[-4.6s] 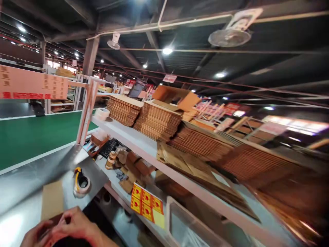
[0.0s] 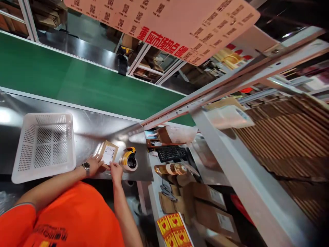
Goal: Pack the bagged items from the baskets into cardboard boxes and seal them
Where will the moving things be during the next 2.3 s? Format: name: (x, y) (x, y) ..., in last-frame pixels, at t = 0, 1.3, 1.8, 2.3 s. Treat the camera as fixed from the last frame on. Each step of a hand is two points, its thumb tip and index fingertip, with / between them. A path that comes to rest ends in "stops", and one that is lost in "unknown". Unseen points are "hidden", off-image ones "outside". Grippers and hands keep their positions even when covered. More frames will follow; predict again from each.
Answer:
left hand: (97, 169)/(104, 163) (103, 165)/(104, 155) (109, 165)/(111, 149) (94, 177)/(103, 170)

